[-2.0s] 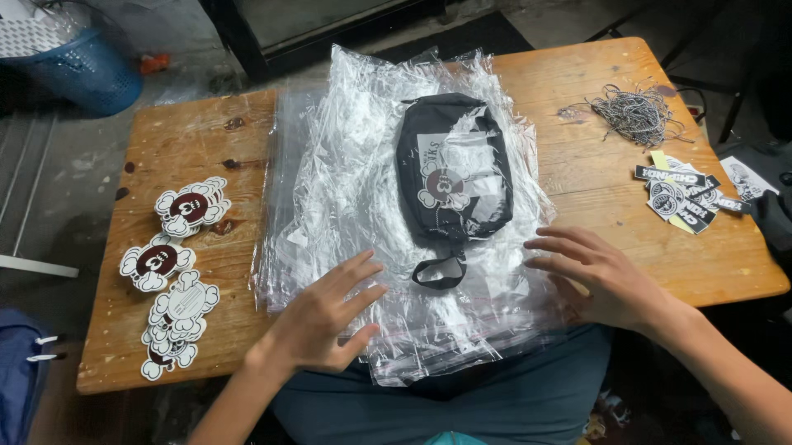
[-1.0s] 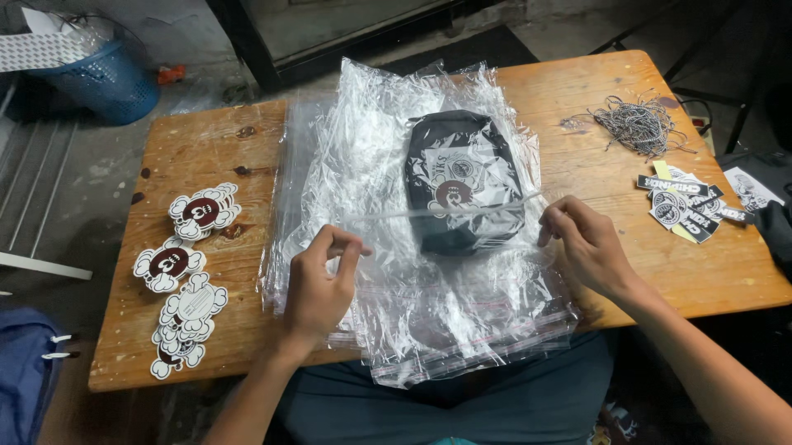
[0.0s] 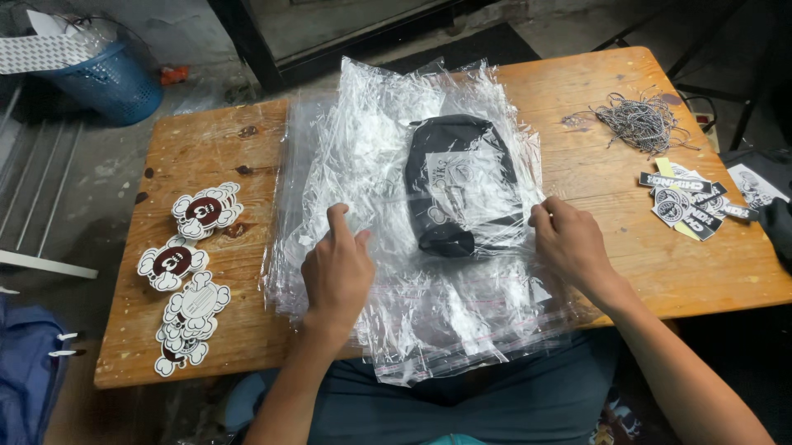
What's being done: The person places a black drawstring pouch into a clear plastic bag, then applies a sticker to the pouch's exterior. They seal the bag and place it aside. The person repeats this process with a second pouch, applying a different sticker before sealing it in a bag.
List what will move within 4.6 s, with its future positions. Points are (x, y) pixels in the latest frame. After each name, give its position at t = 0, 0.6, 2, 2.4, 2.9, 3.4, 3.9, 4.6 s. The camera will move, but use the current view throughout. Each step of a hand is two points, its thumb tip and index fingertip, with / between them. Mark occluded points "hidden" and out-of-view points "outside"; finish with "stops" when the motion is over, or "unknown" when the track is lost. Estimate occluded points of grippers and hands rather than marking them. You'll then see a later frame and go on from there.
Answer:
black pouch with white label: (463, 184) (463, 184) (328, 343) outside outside outside outside hidden
clear plastic bag: (441, 168) (440, 169) (297, 330) outside outside outside outside hidden
left hand: (364, 236)/(348, 216) (442, 261)/(458, 228) (245, 363)/(212, 331) outside outside outside outside (744, 419)/(743, 405)
right hand: (536, 208)/(537, 223) (539, 209)/(537, 228) (451, 335)/(415, 288) outside outside outside outside outside

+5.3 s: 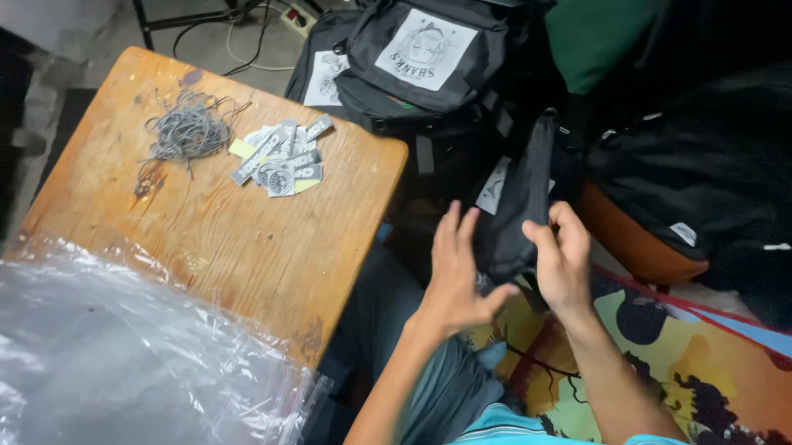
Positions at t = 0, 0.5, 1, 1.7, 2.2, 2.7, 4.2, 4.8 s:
black pouch with colorful anime print: (522, 204) outside outside outside outside outside outside outside
left hand: (522, 288)/(476, 206) outside outside outside outside outside outside outside
right hand: (530, 223)/(536, 238) outside/(128, 412) outside outside outside outside outside outside

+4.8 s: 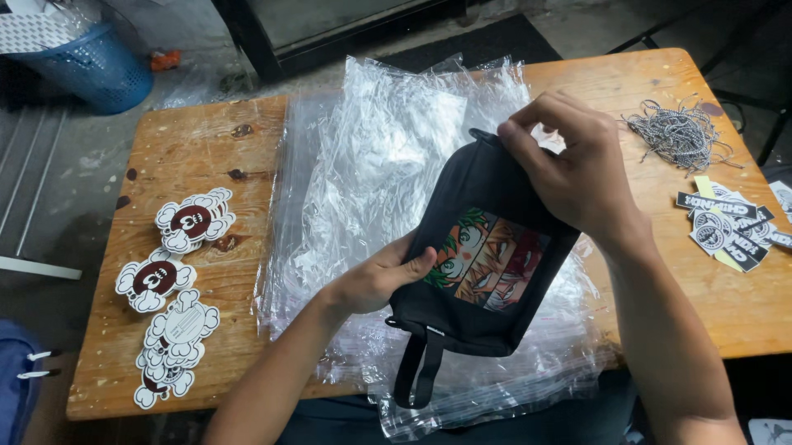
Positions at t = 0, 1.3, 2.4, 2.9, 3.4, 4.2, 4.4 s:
black pouch with colorful anime print: (485, 247) (451, 195) (462, 207) stops
skull and crossbones tag: (184, 323) (184, 323) (184, 323) (184, 323) (184, 323) (200, 339) (212, 331)
left hand: (433, 252)/(462, 224) (405, 229)/(385, 236) (444, 236)/(442, 231) (412, 255)/(411, 232) outside outside outside/(230, 436)
right hand: (503, 126)/(515, 138) (497, 144)/(512, 161) (602, 126)/(599, 128) outside (271, 251)/(267, 243) (197, 317)/(203, 317) (208, 374)/(221, 315)

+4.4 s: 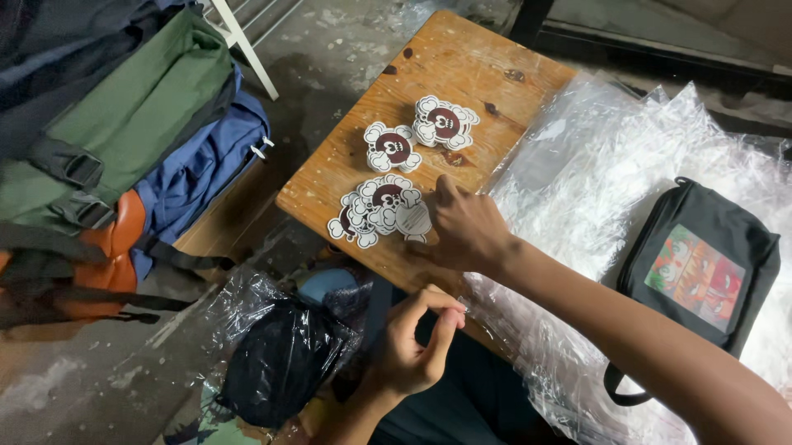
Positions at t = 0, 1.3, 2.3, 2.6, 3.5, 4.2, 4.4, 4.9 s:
skull and crossbones tag: (415, 218) (747, 259) (749, 281) (767, 278) (720, 274) (720, 304) stops
thin tag string: hidden outside (779, 289) outside (780, 285) (711, 331) (710, 329) (706, 324)
left hand: (453, 312)/(461, 313) (750, 266)/(749, 263) (772, 293)/(766, 292) (762, 284)/(759, 284) (703, 276)/(733, 275) (687, 318)/(688, 320) (683, 316)/(685, 317) (681, 326)/(683, 324)
right hand: (401, 248)/(435, 211) outside (774, 297)/(782, 291) outside outside (717, 354)/(701, 350) (696, 351)/(689, 352) (700, 343)/(691, 340)

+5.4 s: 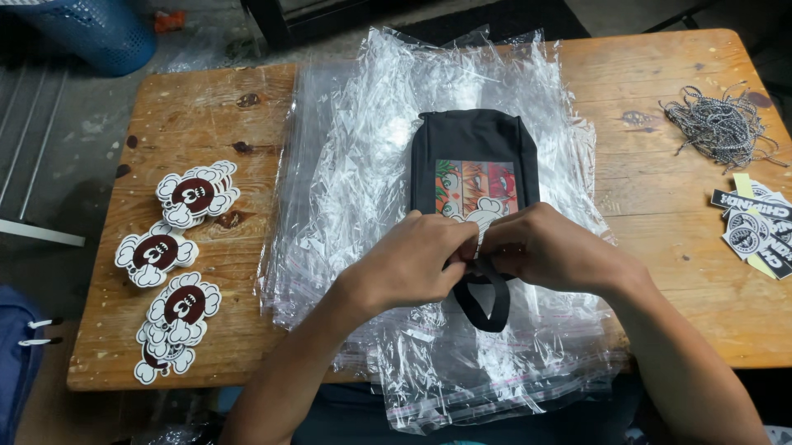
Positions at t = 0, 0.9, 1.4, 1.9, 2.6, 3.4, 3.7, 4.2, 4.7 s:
skull and crossbones tag: (485, 220) (475, 234) (488, 218) (485, 228) (483, 222) (471, 221) (466, 218) (465, 224) (473, 227)
left hand: (458, 263)/(467, 261) (433, 250)/(436, 253) (458, 252)/(456, 247) (457, 253)/(455, 251) (455, 253)/(451, 256) (463, 251)/(454, 256) (455, 259)/(449, 259) (447, 252)/(442, 258) (457, 239)/(447, 248)
right hand: (489, 263)/(477, 266) (493, 273)/(490, 277) (506, 219)/(493, 225) (508, 244)/(500, 234) (510, 229)/(507, 217) (503, 259)/(499, 261) (478, 254)/(482, 252) (474, 232)/(479, 240) (482, 234)/(484, 231)

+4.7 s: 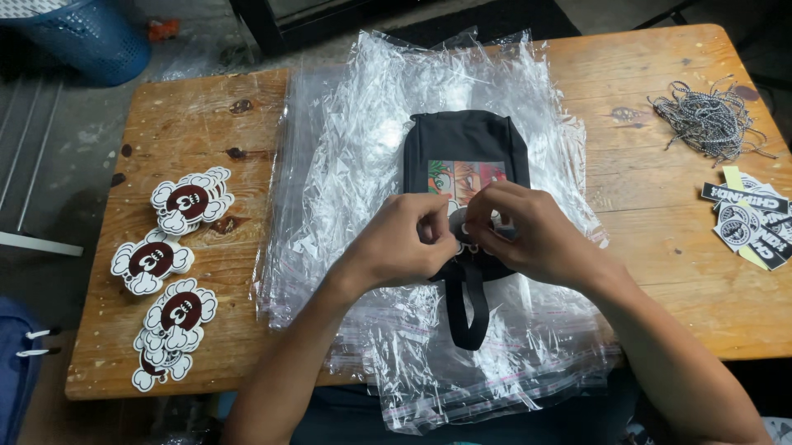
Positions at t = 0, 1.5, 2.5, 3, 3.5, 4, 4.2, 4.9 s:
skull and crossbones tag: (463, 226) (477, 238) stops
thin tag string: hidden (463, 220) (466, 221) (467, 221) (472, 237) (475, 223) (472, 223) (469, 229)
left hand: (447, 238)/(437, 247) (462, 227)/(452, 206) (457, 223)/(468, 216) (458, 221)/(468, 227) (458, 227)/(462, 240) (470, 231)/(479, 232) (468, 231)/(472, 236) (466, 232)/(466, 239)
right hand: (473, 232)/(474, 230) (471, 228)/(461, 221) (465, 233)/(471, 230) (470, 224)/(473, 224) (485, 241)/(487, 241) (477, 223)/(480, 241) stops

